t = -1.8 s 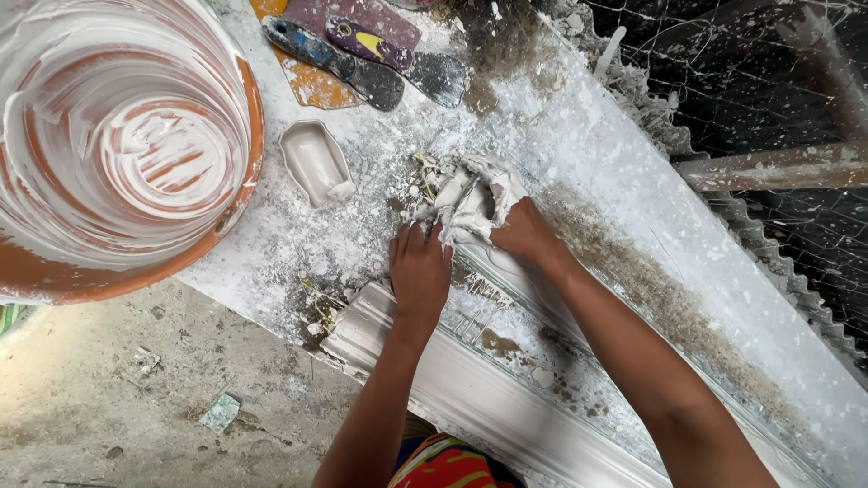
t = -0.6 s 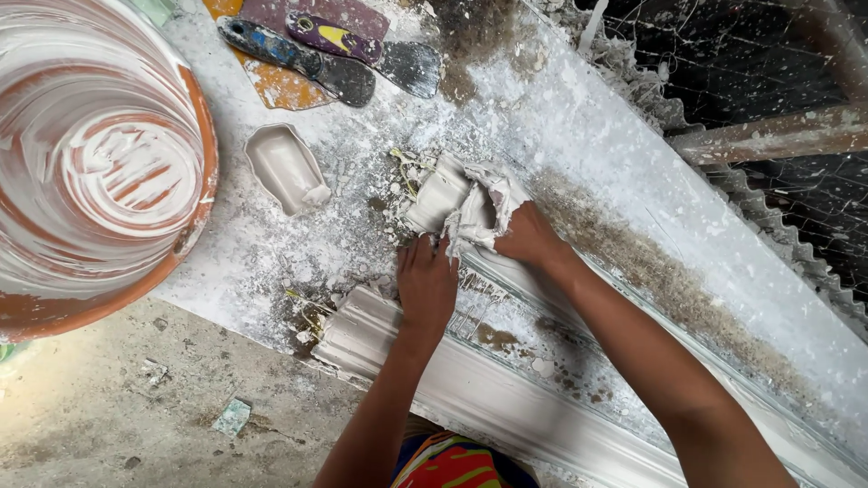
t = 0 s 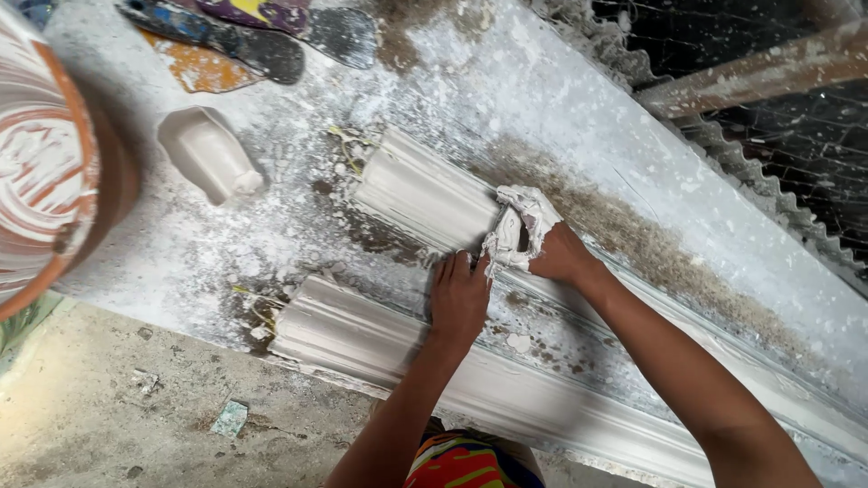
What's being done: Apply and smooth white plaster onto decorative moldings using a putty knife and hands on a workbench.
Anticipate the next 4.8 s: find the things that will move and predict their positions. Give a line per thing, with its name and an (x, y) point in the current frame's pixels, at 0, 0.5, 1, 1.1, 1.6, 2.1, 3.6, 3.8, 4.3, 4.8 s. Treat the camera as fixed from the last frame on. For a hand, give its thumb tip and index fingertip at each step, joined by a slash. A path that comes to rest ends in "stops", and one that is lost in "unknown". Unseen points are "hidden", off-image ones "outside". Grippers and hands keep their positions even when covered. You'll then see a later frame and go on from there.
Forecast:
plaster-coated blue profile scraper: (498, 228) (550, 269) (614, 330) (634, 343) (736, 390) (780, 413) (825, 450) (831, 459) outside outside
left hand: (489, 280)/(484, 255) (550, 324)/(549, 296) (629, 376)/(628, 359) (655, 390)/(654, 373) (744, 430)/(745, 421) (784, 446)/(785, 434) outside/(859, 486) outside outside outside
right hand: (499, 255)/(502, 194) (566, 295)/(582, 282) (619, 338)/(627, 329) (640, 348)/(647, 339) (728, 398)/(730, 380) (774, 416)/(774, 397) (780, 447)/(790, 440) (782, 451)/(784, 448) outside (812, 440)/(808, 428)

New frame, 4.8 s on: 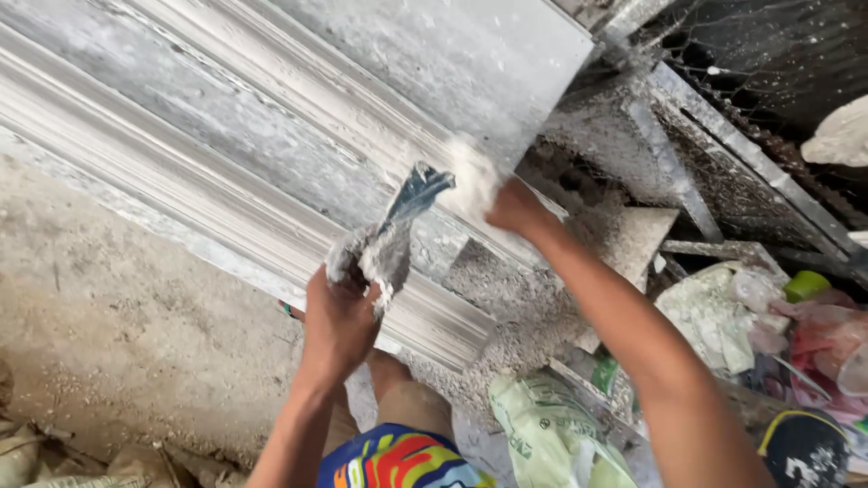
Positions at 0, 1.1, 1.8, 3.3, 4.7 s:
plaster-coated blue profile scraper: (401, 217) (179, 103) outside outside outside
left hand: (387, 275)/(379, 238) (179, 193)/(170, 160) outside outside unknown
right hand: (478, 198)/(479, 180) (238, 15)/outside (280, 52)/outside outside outside

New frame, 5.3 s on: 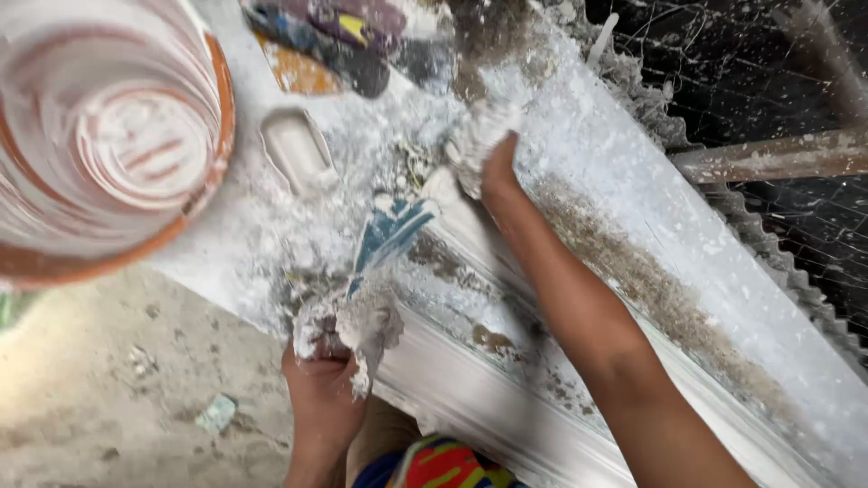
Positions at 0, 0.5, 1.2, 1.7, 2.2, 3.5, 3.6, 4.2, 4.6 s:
plaster-coated blue profile scraper: (380, 251) (434, 176) (457, 197) (458, 197) (457, 196) (583, 309) (588, 323) (706, 422) (765, 455)
left hand: (373, 346)/(363, 321) (421, 228)/(396, 196) (446, 247)/(429, 223) (447, 242)/(430, 218) (447, 244)/(431, 221) (580, 365)/(581, 339) (592, 378)/(591, 354) (703, 457)/(704, 440) outside/(771, 486)
right hand: (473, 115)/(462, 127) (459, 220)/(464, 180) (461, 214)/(474, 153) (493, 219)/(490, 193) (493, 217)/(492, 188) (606, 334)/(612, 327) (613, 341)/(620, 337) (712, 426)/(710, 411) (765, 455)/(760, 446)

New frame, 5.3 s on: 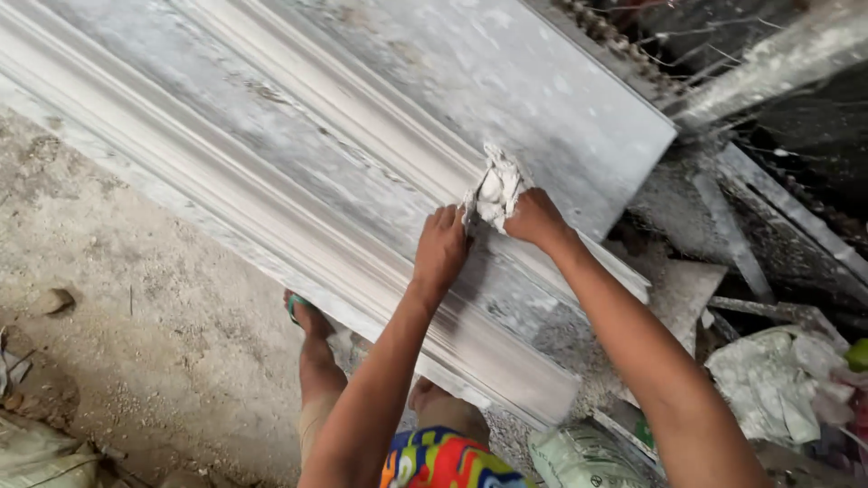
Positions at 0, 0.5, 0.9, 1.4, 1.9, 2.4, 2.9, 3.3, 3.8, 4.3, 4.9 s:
plaster-coated blue profile scraper: (477, 188) (595, 269) (641, 302) (680, 337) (520, 220) (473, 202) (336, 132) (94, 40) outside outside outside
left hand: (469, 235)/(467, 206) (582, 313)/(579, 284) (619, 341)/(628, 321) (688, 367)/(683, 355) (519, 278)/(509, 253) (476, 270)/(467, 261) (345, 207)/(327, 186) (94, 117)/(88, 95) outside outside outside
right hand: (503, 212)/(505, 209) (599, 285)/(602, 264) (641, 318)/(667, 295) (715, 328)/(689, 305) (576, 217)/(561, 197) (597, 220)/(582, 220) (432, 138)/(434, 68) (282, 33)/outside outside outside outside

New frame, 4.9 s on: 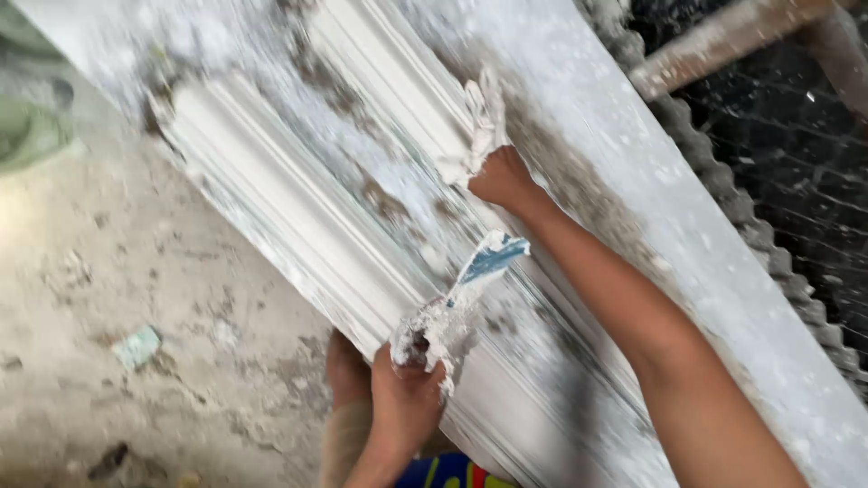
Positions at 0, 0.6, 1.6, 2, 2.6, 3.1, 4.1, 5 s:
plaster-coated blue profile scraper: (477, 274) (245, 51) (364, 34) (359, 16) (359, 18) (365, 29) (351, 15) (422, 111)
left hand: (448, 356)/(443, 317) (220, 136)/(206, 111) (346, 79)/(332, 63) (342, 70)/(327, 43) (342, 67)/(329, 45) (346, 78)/(326, 55) (340, 78)/(329, 54) (397, 151)/(394, 123)
right hand: (477, 170)/(488, 170) outside (422, 62)/(440, 74) (401, 82)/(423, 83) (367, 38)/(416, 34) (404, 131)/(427, 130) (341, 22)/outside (439, 142)/(453, 132)

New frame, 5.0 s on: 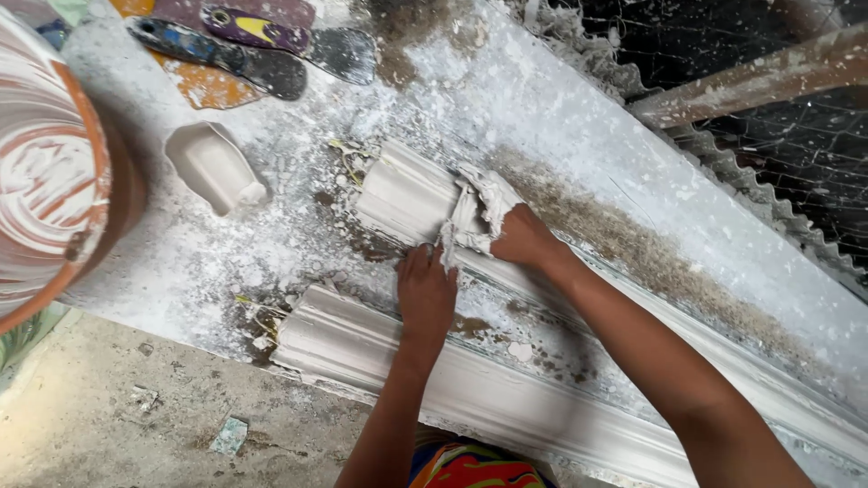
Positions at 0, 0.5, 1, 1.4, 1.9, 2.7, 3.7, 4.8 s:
plaster-coated blue profile scraper: (456, 217) (536, 267) (620, 332) (704, 376) (782, 414) (852, 454) outside outside
left hand: (452, 270)/(439, 244) (535, 321)/(527, 294) (628, 382)/(625, 361) (725, 422)/(726, 407) (788, 451)/(788, 437) (858, 482)/(859, 473) outside outside
right hand: (481, 240)/(488, 221) (561, 292)/(569, 284) (637, 348)/(645, 343) (709, 379)/(713, 372) (780, 418)/(778, 405) (847, 456)/(844, 446) outside (851, 448)/(846, 430)

